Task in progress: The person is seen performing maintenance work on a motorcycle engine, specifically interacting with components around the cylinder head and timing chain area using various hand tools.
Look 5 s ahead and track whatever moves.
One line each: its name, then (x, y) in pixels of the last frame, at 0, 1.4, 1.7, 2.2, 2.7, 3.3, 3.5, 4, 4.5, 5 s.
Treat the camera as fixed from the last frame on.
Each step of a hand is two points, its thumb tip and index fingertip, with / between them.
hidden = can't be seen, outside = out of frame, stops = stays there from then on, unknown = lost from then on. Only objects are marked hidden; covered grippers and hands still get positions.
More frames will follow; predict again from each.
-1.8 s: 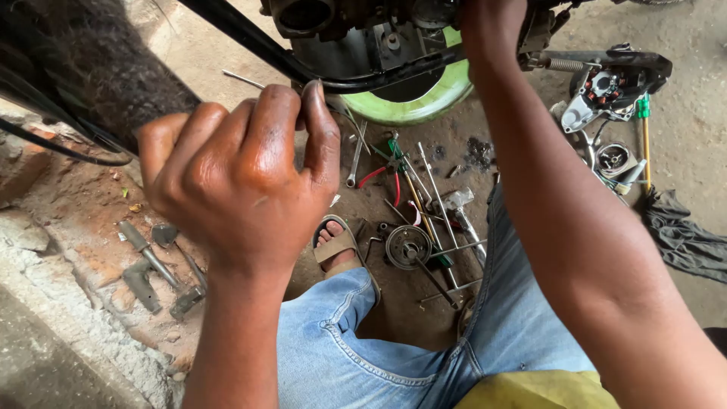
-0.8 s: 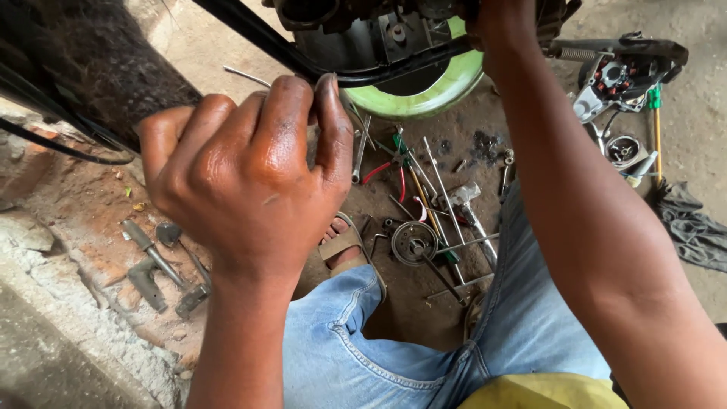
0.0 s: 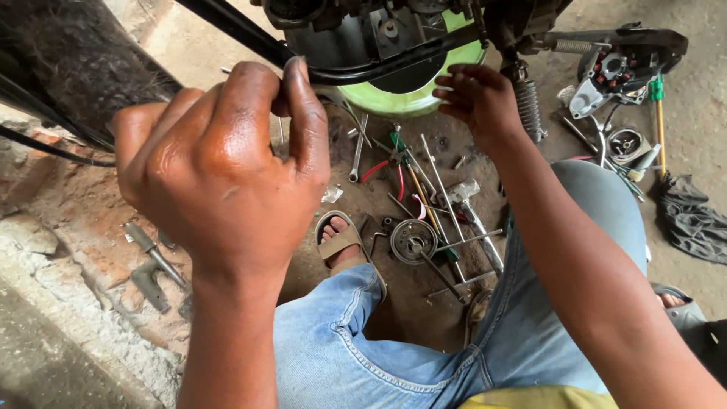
left hand: (274, 93)/(275, 113) (302, 106)/(287, 138) (303, 112)/(288, 140) (306, 116)/(293, 144) (311, 114)/(294, 144) (313, 103)/(291, 143) (316, 104)/(292, 145) (313, 102)/(292, 140) (316, 101)/(294, 141) (325, 91)/(301, 127)
right hand: (461, 77)/(453, 69) (466, 27)/(461, 21) (458, 33)/(462, 27) (460, 32)/(465, 27) (452, 22)/(460, 25) (459, 13)/(464, 13) (458, 21)/(457, 14) (461, 26)/(464, 13) (462, 24)/(464, 21) (388, 138)/(390, 135)

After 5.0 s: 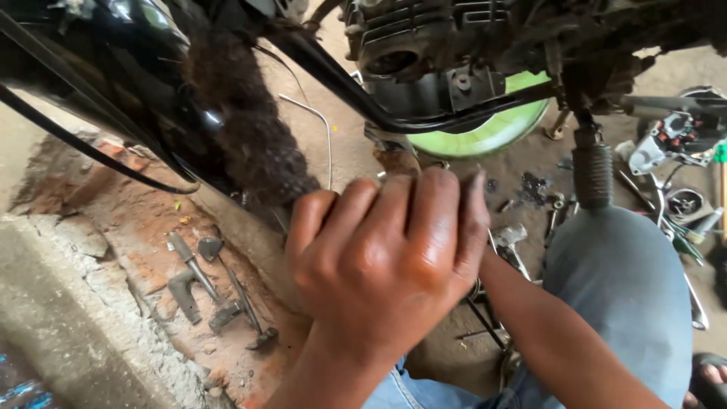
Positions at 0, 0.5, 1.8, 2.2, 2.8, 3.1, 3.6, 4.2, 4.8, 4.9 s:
long screwdriver with yellow shaft and green handle: (465, 232) (465, 232) (465, 232) (465, 232) (465, 232) (465, 232) (465, 232) (465, 232) (473, 236) (483, 244)
left hand: (466, 172)/(428, 200) (472, 170)/(442, 200) (437, 176)/(414, 207) (441, 178)/(412, 204) (455, 170)/(425, 197) (466, 152)/(436, 184) (455, 146)/(422, 181) (462, 137)/(419, 158) (470, 153)/(426, 193) (486, 160)/(436, 187)
right hand: (436, 179)/(437, 175) (392, 207)/(389, 197) (705, 386)/(694, 371) (710, 346)/(694, 332) outside/(699, 235) (516, 225)/(494, 205) (521, 237)/(505, 231) (466, 242)/(465, 235) (466, 219)/(471, 221) (474, 229)/(471, 231)

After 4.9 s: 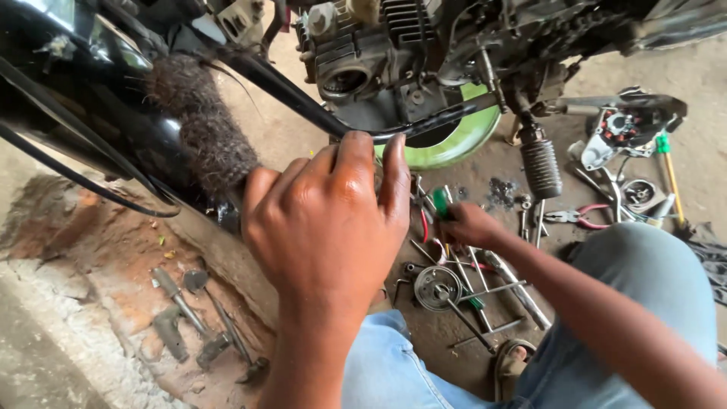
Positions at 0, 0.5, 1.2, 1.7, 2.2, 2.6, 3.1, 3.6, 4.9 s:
long screwdriver with yellow shaft and green handle: (452, 236) hidden hidden hidden hidden hidden hidden (599, 175) (571, 168)
left hand: (392, 138)/(362, 164) (481, 141)/(458, 116) (536, 188)/(526, 151) (525, 167)/(519, 190) (477, 93)/(496, 135) (504, 110)/(519, 150) (569, 114)/(555, 181) (466, 128)/(460, 115) (477, 139)/(462, 113)
right hand: (443, 223)/(441, 227) (535, 327)/(529, 295) (534, 308)/(513, 274) (659, 292)/(636, 263) (520, 283)/(508, 258) (520, 275)/(511, 250) (564, 293)/(532, 282) (485, 262)/(491, 227) (499, 237)/(489, 215)

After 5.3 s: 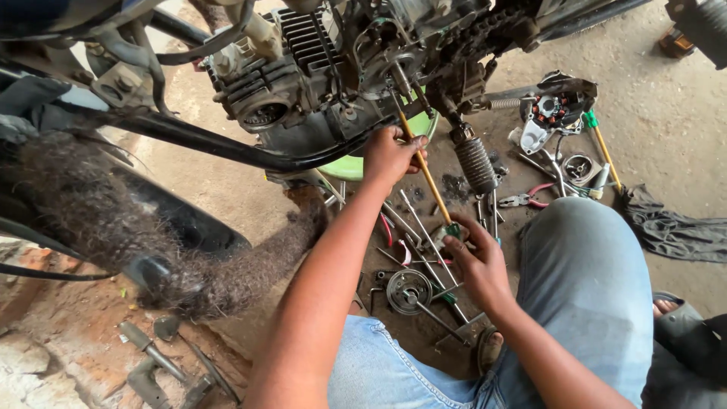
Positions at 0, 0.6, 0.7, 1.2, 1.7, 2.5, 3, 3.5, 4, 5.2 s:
long screwdriver with yellow shaft and green handle: (426, 175) (434, 173) (433, 175) (432, 174) (436, 174) (437, 177) (435, 177) (439, 177) (433, 174) (462, 152)
left hand: (424, 139)/(417, 141) (427, 136)/(416, 137) (427, 137)/(417, 139) (426, 128)/(419, 133) (424, 125)/(418, 130) (422, 124)/(413, 131) (424, 119)/(412, 128) (422, 121)/(417, 126) (418, 122)/(414, 121) (439, 90)/(420, 56)
right hand: (444, 241)/(446, 221) (457, 243)/(462, 220) (461, 235)/(461, 219) (470, 237)/(465, 240) (475, 233)/(455, 239) (481, 241)/(467, 240) (468, 249)/(469, 236) (482, 241)/(464, 248) (475, 235)/(464, 254) (499, 238)/(508, 205)

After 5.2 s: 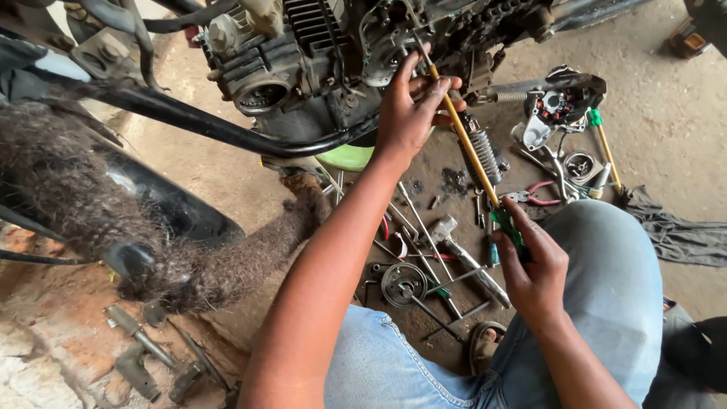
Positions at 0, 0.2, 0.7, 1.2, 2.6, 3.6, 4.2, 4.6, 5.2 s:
left hand: (445, 80)/(427, 45) (442, 80)/(424, 43) (437, 77)/(426, 44) (452, 68)/(447, 76) (453, 54)/(457, 63) (457, 60)/(457, 67) (450, 67)/(451, 57) (450, 64)/(450, 57) (448, 61)/(453, 57)
right hand: (500, 235)/(511, 201) (499, 234)/(507, 201) (493, 233)/(502, 200) (499, 251)/(509, 215) (540, 235)/(503, 237) (516, 239)/(519, 235) (511, 206)/(505, 235) (505, 207)/(501, 236) (505, 204)/(501, 243)

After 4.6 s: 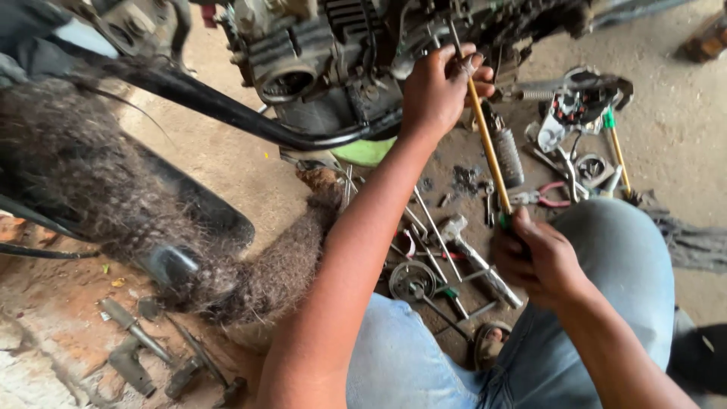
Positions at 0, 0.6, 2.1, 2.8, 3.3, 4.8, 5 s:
long screwdriver with yellow shaft and green handle: (488, 145) (491, 143) (458, 150) (457, 153) (454, 158) (464, 205) (464, 210)
left hand: (478, 55)/(477, 48) (476, 51)/(481, 48) (445, 108)/(423, 75) (448, 111)/(430, 73) (450, 112)/(438, 86) (422, 173)/(423, 170) (409, 163)/(412, 160)
right hand: (526, 208)/(519, 238) (527, 204)/(519, 244) (483, 225)/(478, 209) (486, 211)/(480, 239) (479, 216)/(477, 235) (439, 221)/(439, 218) (421, 232)/(421, 228)

